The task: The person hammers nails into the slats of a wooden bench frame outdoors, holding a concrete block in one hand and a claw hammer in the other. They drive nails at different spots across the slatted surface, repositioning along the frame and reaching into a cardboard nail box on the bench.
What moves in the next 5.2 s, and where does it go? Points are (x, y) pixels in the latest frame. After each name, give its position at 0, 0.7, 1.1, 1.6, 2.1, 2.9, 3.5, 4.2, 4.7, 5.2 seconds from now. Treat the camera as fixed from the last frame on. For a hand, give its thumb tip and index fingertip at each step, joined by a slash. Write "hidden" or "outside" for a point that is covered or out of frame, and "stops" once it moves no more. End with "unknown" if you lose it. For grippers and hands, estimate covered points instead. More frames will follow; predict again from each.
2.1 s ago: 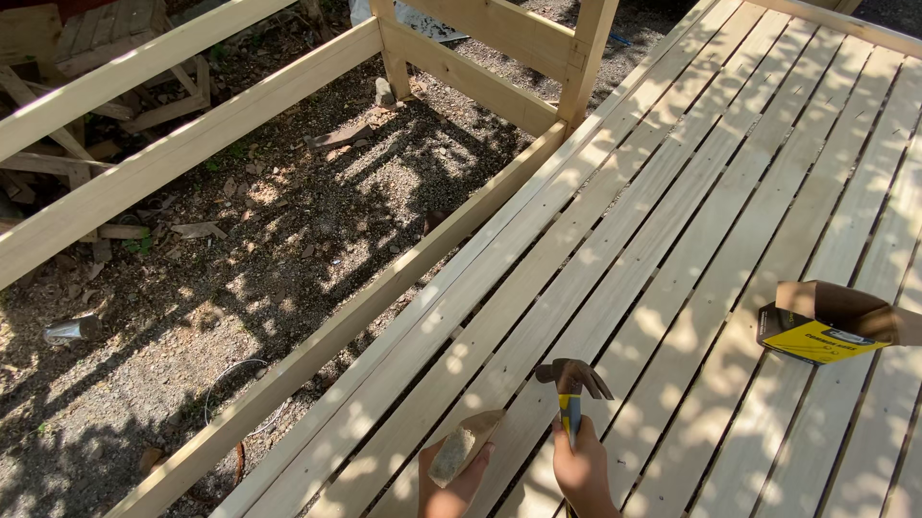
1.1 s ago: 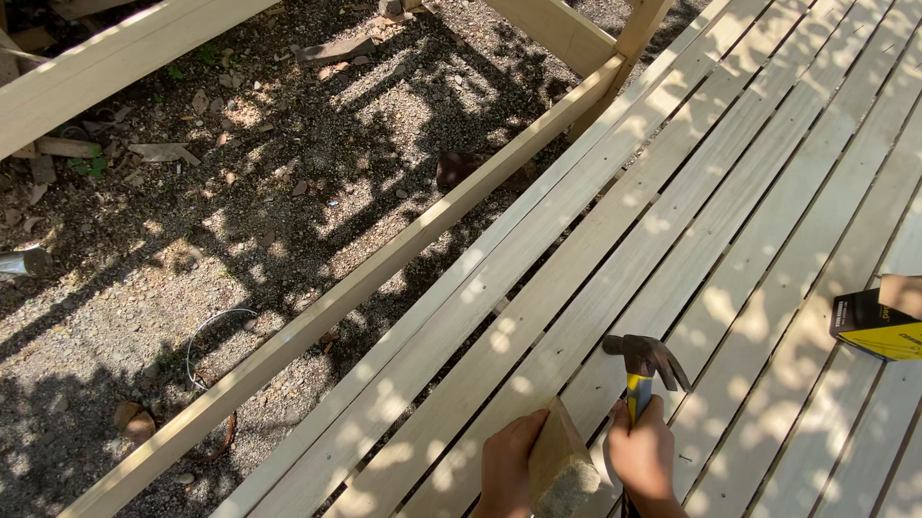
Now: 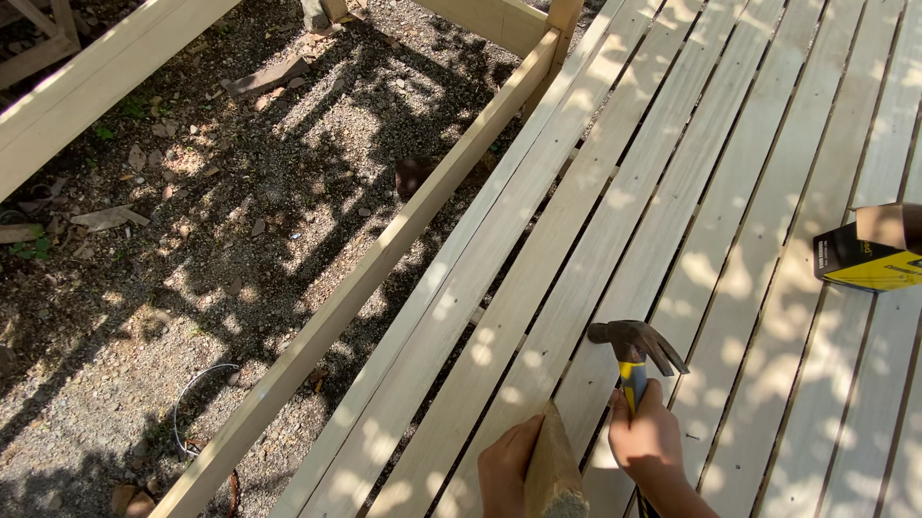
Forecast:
claw hammer with yellow and grey handle: (634, 384) (637, 386) (627, 380) (593, 340) (542, 326) (543, 334) (539, 341) (635, 338) (702, 393) (801, 357)
tapered wooden wedge block: (555, 470) (551, 465) (541, 458) (512, 405) (500, 385) (490, 390) (482, 390) (489, 401) (512, 388) (525, 349)
left hand: (543, 442)/(540, 413) (539, 443)/(536, 413) (538, 435)/(533, 408) (535, 395)/(525, 374) (524, 383)/(511, 378) (522, 388)/(504, 384) (521, 391)/(500, 379) (518, 400)/(505, 386) (532, 384)/(520, 363) (537, 368)/(522, 352)
right hand: (619, 394)/(640, 394) (622, 396)/(646, 394) (613, 391)/(637, 387) (581, 346)/(593, 342) (535, 335)/(552, 332) (545, 351)/(556, 341) (539, 358)/(551, 349) (623, 350)/(641, 351) (697, 423)/(688, 393) (759, 397)/(763, 358)

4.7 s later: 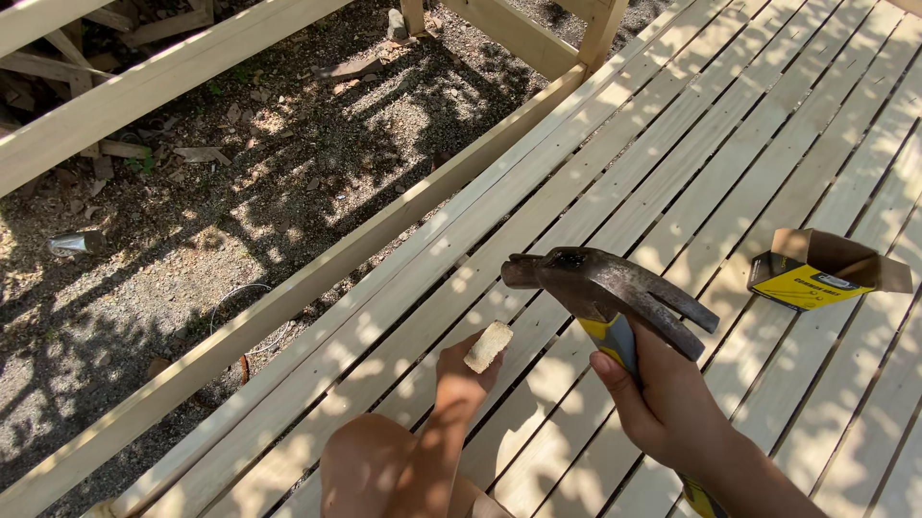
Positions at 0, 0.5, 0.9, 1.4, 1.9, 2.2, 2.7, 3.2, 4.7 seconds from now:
claw hammer with yellow and grey handle: (617, 347) (676, 313) (628, 299) (623, 272) (647, 279) (574, 308) (581, 308) (677, 270) (560, 342)
tapered wooden wedge block: (487, 348) (505, 323) (501, 320) (502, 310) (494, 313) (497, 315) (500, 312) stops
left hand: (504, 347)/(498, 330) (512, 337)/(503, 324) (512, 334)/(503, 322) (515, 328)/(504, 319) (511, 319)/(502, 309) (514, 320)/(503, 306) (514, 319)/(506, 301) (512, 325)/(505, 312) (509, 318)/(504, 307)
right hand: (606, 365)/(608, 349) (640, 334)/(656, 315) (610, 320)/(617, 290) (598, 291)/(609, 282) (618, 299)/(644, 295) (565, 333)/(582, 326) (577, 330)/(595, 322) (643, 282)/(658, 280) (549, 347)/(564, 346)

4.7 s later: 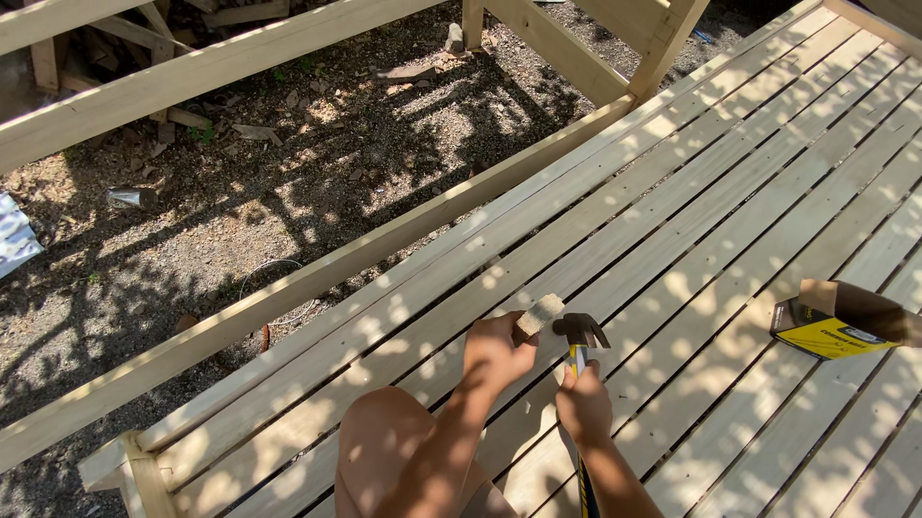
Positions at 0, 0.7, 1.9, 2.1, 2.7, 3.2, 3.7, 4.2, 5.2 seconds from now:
claw hammer with yellow and grey handle: (578, 363) (580, 366) (614, 472) (608, 468) (607, 457) (604, 461) (587, 450) (524, 510) outside
tapered wooden wedge block: (536, 318) (498, 206) (490, 375) stops
left hand: (534, 330)/(530, 319) (495, 214)/(482, 207) (484, 392)/(489, 352) (476, 396)/(481, 352) (475, 389)/(482, 346) (467, 394)/(473, 349) (468, 378)/(475, 334) (466, 427)/(462, 377) (447, 437)/(444, 386)
right hand: (566, 366)/(581, 368) (570, 370)/(584, 371) (603, 470)/(622, 474) (597, 468)/(614, 473) (595, 458)/(622, 462) (593, 459)/(618, 466) (578, 444)/(601, 451) (514, 507)/outside outside

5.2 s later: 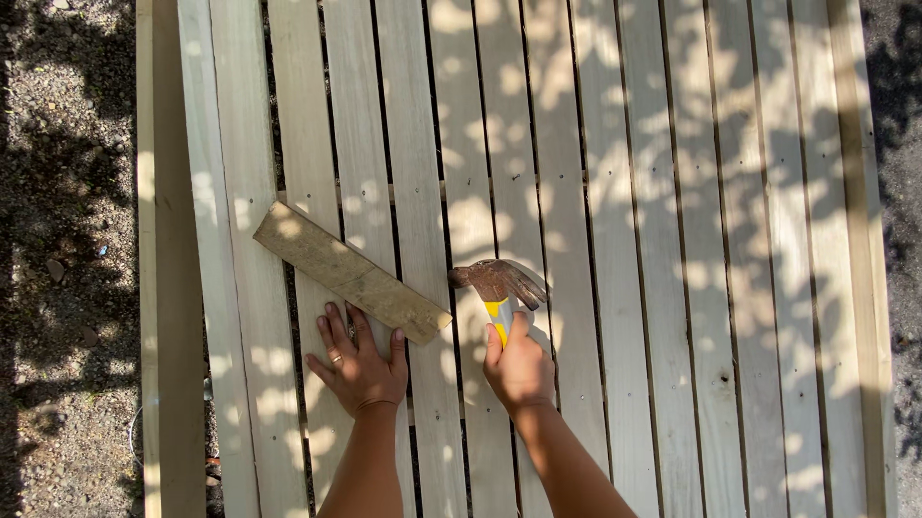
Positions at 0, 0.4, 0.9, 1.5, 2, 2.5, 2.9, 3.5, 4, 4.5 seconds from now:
claw hammer with yellow and grey handle: (501, 322) (493, 320) (541, 325) (568, 310) (566, 303) (557, 266) (522, 210) (532, 158) (531, 190) (502, 223)
tapered wooden wedge block: (351, 272) (351, 272) (351, 272) (330, 252) (382, 244) (398, 267) (395, 255) (393, 241) (401, 235) (407, 220)
left hand: (397, 332)/(349, 306) (385, 331)/(337, 306) (373, 293)/(301, 291) (371, 261)/(328, 227) (415, 251)/(379, 205) (424, 268)/(396, 228) (432, 261)/(403, 219) (439, 259)/(410, 215) (443, 251)/(415, 207) (443, 234)/(416, 191)
right hand: (491, 331)/(517, 317) (483, 330)/(508, 317) (527, 335)/(538, 320) (555, 325)/(564, 323) (554, 319)/(566, 310) (549, 288)/(561, 269) (511, 225)/(525, 214) (515, 193)/(532, 196) (509, 216)/(528, 216) (499, 242)/(516, 240)

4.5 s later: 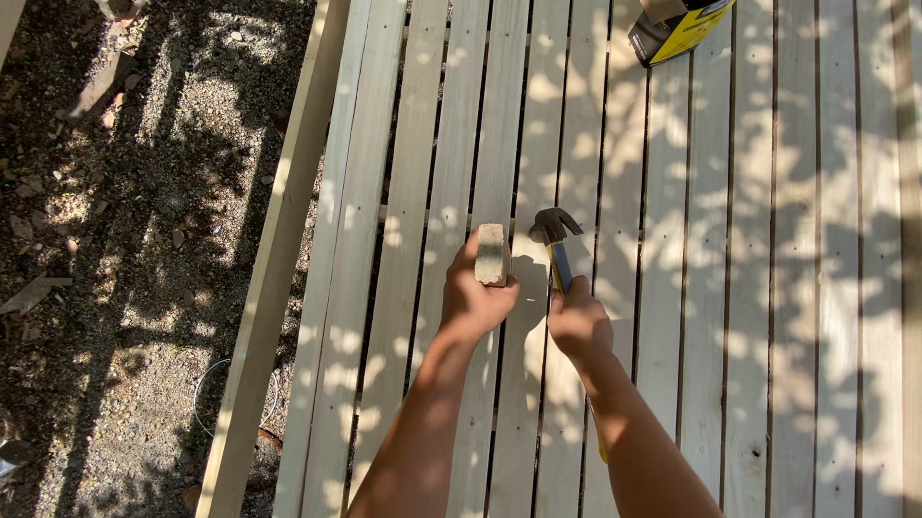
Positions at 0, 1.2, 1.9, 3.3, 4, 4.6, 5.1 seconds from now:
claw hammer with yellow and grey handle: (562, 273) (640, 399) (580, 404) (649, 295) (576, 264) (594, 269) (662, 372)
tapered wooden wedge block: (491, 256) (526, 302) (524, 294) (554, 312) (556, 285) (558, 278) (538, 264)
left hand: (511, 274)/(495, 233) (541, 312)/(517, 268) (544, 312)/(530, 298) (561, 324)/(545, 283) (568, 296)/(553, 272) (572, 296)/(551, 268) (554, 289)/(542, 276)
right hand: (557, 290)/(572, 291) (629, 427)/(637, 403) (580, 440)/(593, 419) (624, 310)/(642, 306) (566, 274)/(583, 283) (586, 283)/(602, 286) (645, 380)/(648, 402)

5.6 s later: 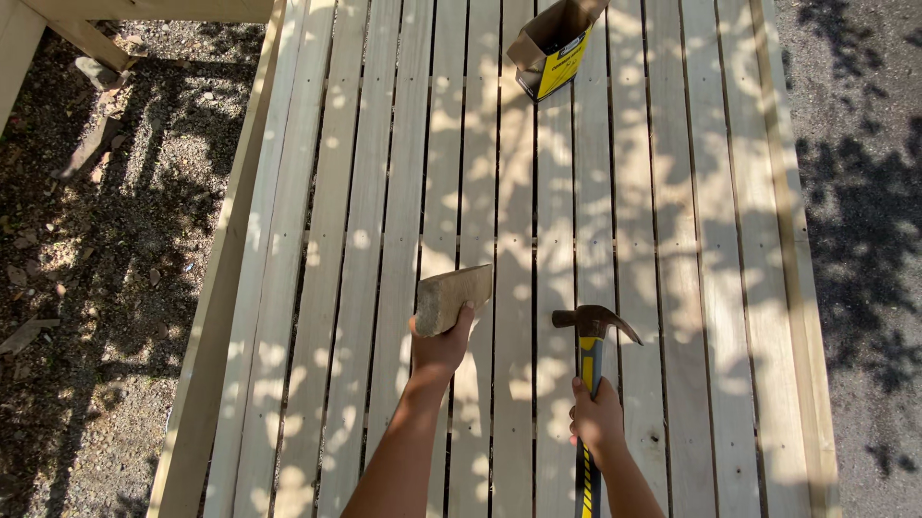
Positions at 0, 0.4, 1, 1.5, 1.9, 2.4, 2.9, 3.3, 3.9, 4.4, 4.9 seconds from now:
claw hammer with yellow and grey handle: (589, 371) (587, 373) (559, 433) (595, 444) (606, 406) (744, 456) (842, 509) (599, 491) (530, 393) (534, 403) (579, 284)
tapered wooden wedge block: (451, 296) (475, 329) (480, 309) (508, 301) (514, 300) (509, 298) (491, 303) (492, 304) (488, 293) (493, 297) (485, 307)
left hand: (468, 305)/(458, 301) (493, 336)/(481, 318) (505, 330)/(491, 310) (519, 308)/(499, 281) (523, 311)/(500, 281) (516, 305)/(507, 281) (507, 311)/(500, 302) (509, 314)/(500, 311) (507, 307)/(503, 308) (509, 312)/(501, 305) (503, 317)/(490, 319)
right hand: (576, 382)/(578, 396) (577, 394)/(585, 408) (548, 443)/(568, 410) (571, 438)/(592, 419) (583, 421)/(602, 418) (676, 447)/(682, 444) (752, 478)/(717, 479) (566, 474)/(580, 445) (535, 431)/(552, 418) (532, 423)/(553, 411) (558, 287)/(561, 293)

